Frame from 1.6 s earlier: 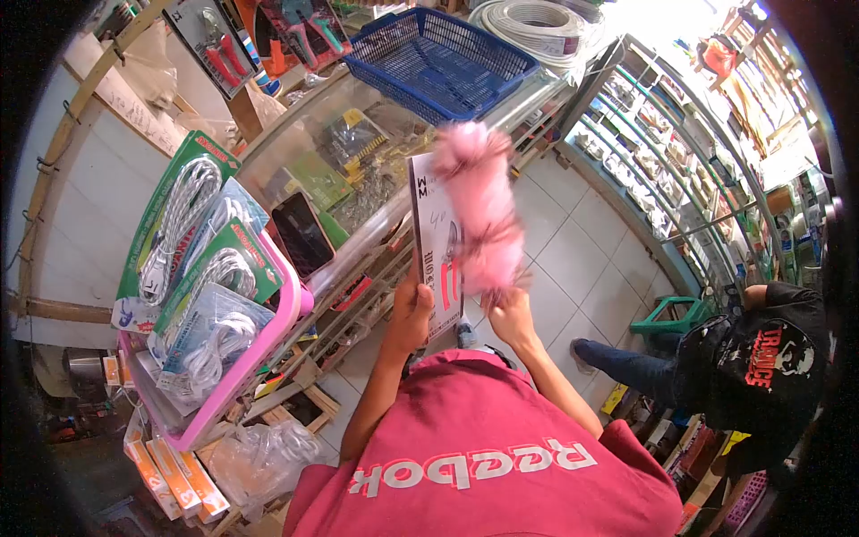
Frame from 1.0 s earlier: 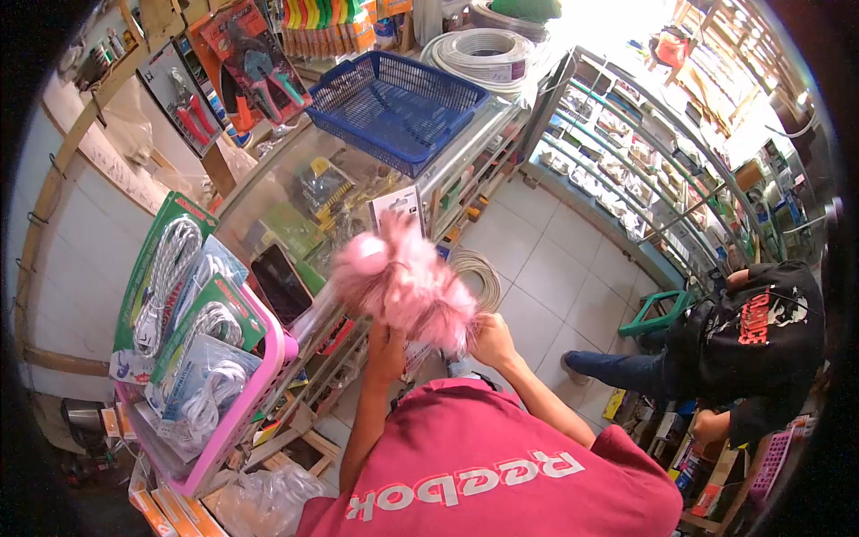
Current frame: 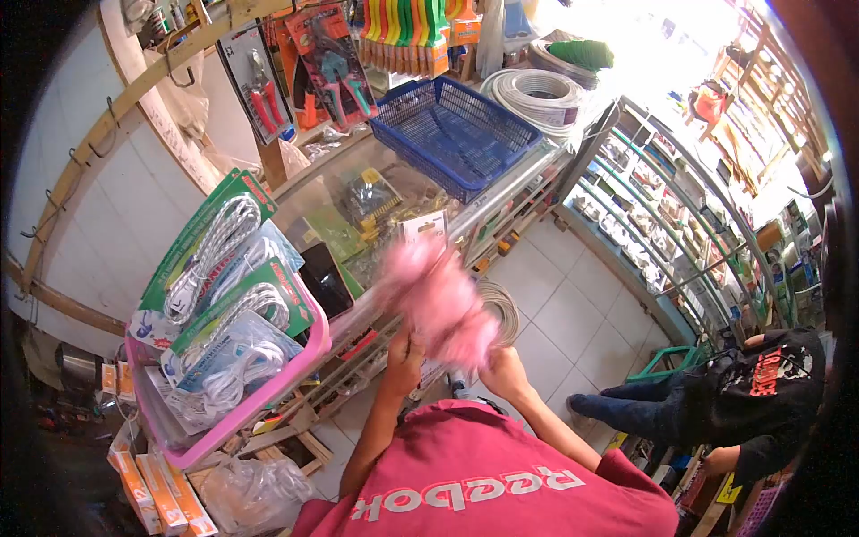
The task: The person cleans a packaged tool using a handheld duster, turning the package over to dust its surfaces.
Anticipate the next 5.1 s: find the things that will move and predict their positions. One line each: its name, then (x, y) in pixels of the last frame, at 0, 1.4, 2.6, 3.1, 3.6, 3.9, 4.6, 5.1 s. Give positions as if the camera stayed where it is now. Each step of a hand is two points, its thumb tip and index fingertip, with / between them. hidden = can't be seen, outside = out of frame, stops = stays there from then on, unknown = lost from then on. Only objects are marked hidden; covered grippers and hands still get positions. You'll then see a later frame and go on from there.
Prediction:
pink feather duster: (440, 301) (435, 285) (422, 323) (445, 299) (464, 284) (465, 286) (428, 344) (482, 275)
packaged red-handled pruning shears: (427, 285) (419, 307) (419, 284) (422, 303) (430, 323) (428, 325) (432, 306) (437, 327)
left hand: (409, 339)/(412, 324) (406, 336)/(409, 308) (421, 339)/(416, 309) (419, 349)/(413, 319) (415, 354)/(419, 323) (413, 351)/(414, 316) (413, 349)/(419, 324) (417, 356)/(419, 325)
right hand: (483, 356)/(485, 359) (473, 346)/(476, 347) (483, 345)/(483, 346) (478, 344)/(481, 343) (497, 336)/(501, 337) (494, 339)/(497, 337) (491, 362)/(493, 360) (495, 349)/(499, 352)

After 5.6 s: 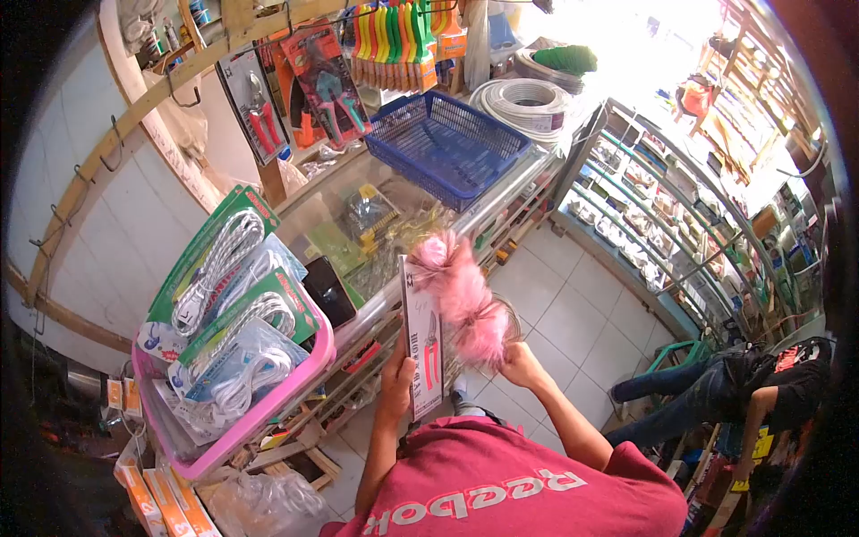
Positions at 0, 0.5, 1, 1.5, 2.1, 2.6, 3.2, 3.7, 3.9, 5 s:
pink feather duster: (463, 298) (435, 325) (428, 362) (438, 351) (352, 481) (303, 491) (337, 467) (364, 455) (362, 459) (401, 462)
packaged red-handled pruning shears: (423, 336) (420, 335) (415, 320) (404, 347) (285, 517) outside (379, 515) (390, 499) stops
left hand: (415, 359)/(408, 327) (418, 360)/(413, 330) (404, 371)/(401, 346) (407, 396)/(401, 369) outside/(308, 527) outside (415, 502)/(373, 516) (411, 490)/(367, 498) (412, 494)/(364, 498) (394, 520)/(377, 502)
right hand: (497, 358)/(498, 358) (491, 364)/(489, 360) (499, 367)/(502, 364) (473, 367)/(473, 362) (388, 461)/(372, 460) (339, 460)/(338, 457) (374, 409)/(365, 410) (378, 384)/(370, 386) (373, 389)/(365, 389) (396, 397)/(387, 407)

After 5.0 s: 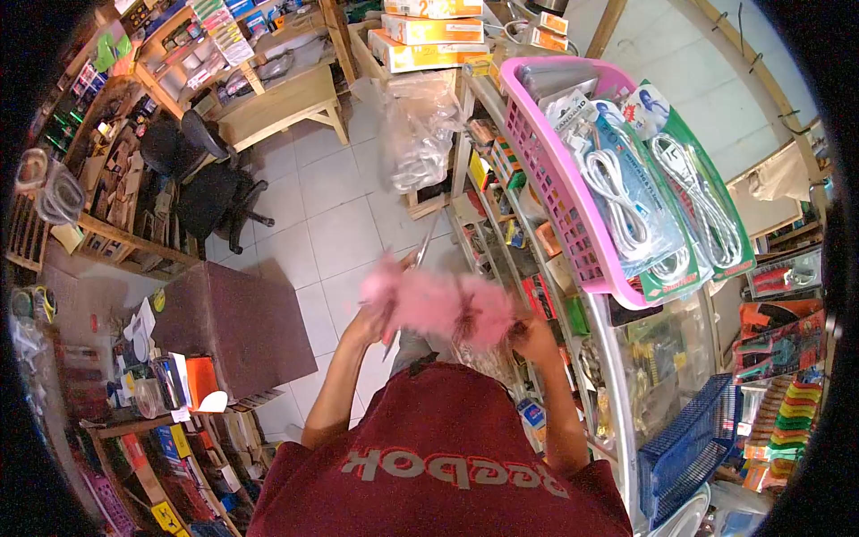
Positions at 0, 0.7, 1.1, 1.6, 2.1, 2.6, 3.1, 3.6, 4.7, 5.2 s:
pink feather duster: (440, 303) (489, 274) (482, 275) (490, 283) (493, 282) (474, 285) (479, 276) (477, 297) (453, 346) (454, 340)
packaged red-handled pruning shears: (409, 279) (395, 279) (398, 286) (410, 289) (417, 294) (412, 296) (420, 296) (423, 303) (412, 265) (402, 260)
left hand: (391, 273)/(413, 262) (385, 256)/(404, 252) (391, 262)/(406, 280) (407, 265)/(424, 262) (416, 271)/(431, 264) (411, 274)/(427, 269) (418, 276)/(429, 287) (430, 276)/(443, 264) (403, 249)/(412, 242) (409, 254)/(410, 253)
right hand: (512, 332)/(506, 319) (531, 331)/(530, 314) (529, 331)/(527, 314) (542, 332)/(542, 329) (541, 338)/(539, 334) (526, 330)/(523, 308) (526, 348)/(520, 326) (533, 344)/(530, 325) (527, 363)/(526, 358) (530, 355)/(528, 346)

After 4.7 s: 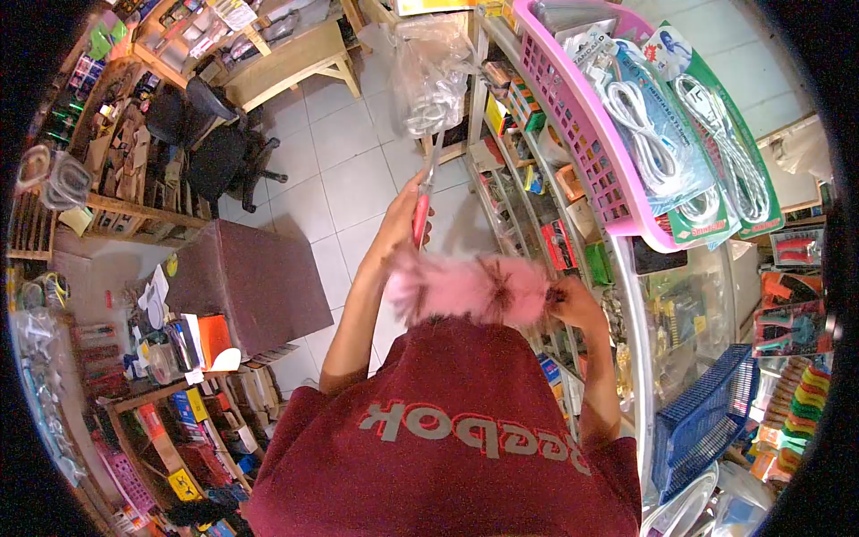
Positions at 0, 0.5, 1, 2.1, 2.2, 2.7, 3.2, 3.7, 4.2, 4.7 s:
pink feather duster: (470, 289) (470, 282) (487, 283) (509, 231) (511, 216) (522, 195) (508, 188) (498, 150) (466, 156) (442, 157)
packaged red-handled pruning shears: (425, 199) (414, 192) (414, 191) (435, 213) (434, 211) (426, 216) (410, 227) (378, 183) (362, 147) (367, 154)
left hand: (415, 181)/(425, 176) (421, 183)/(423, 186) (406, 188)/(425, 189) (417, 228)/(428, 219) (420, 228)/(424, 228) (408, 235)/(418, 221) (395, 228)/(407, 194) (371, 160)/(417, 183) (352, 122)/(394, 128) (375, 122)/(409, 142)
right hand: (547, 309)/(546, 304) (550, 301)/(548, 290) (562, 300)/(563, 291) (571, 268)/(571, 258) (565, 262)/(567, 253) (557, 264)/(561, 253) (529, 269)/(533, 252) (519, 232)/(527, 229) (481, 230)/(485, 230) (446, 224)/(449, 224)

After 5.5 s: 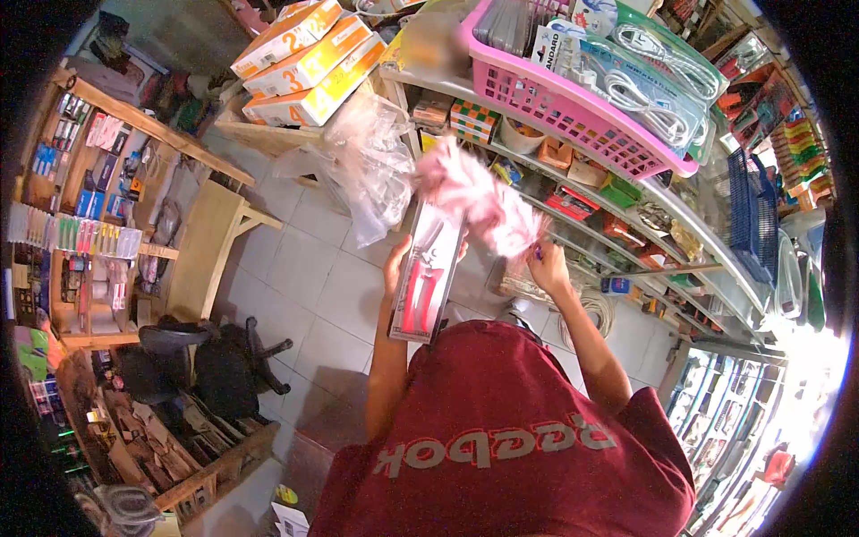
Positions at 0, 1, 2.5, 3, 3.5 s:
pink feather duster: (478, 197) (507, 257) (556, 258) (526, 247) (476, 257)
packaged red-handled pruning shears: (428, 266) (495, 238) (547, 231) (516, 216) (446, 217)
left hand: (407, 235)/(445, 222) (476, 206)/(504, 200) (546, 192)/(568, 205) (510, 183)/(543, 191) (422, 201)/(447, 172)
right hand: (532, 255)/(531, 250) (578, 286)/(578, 280) (613, 305)/(613, 299) (585, 282)/(585, 275) (541, 289)/(541, 279)

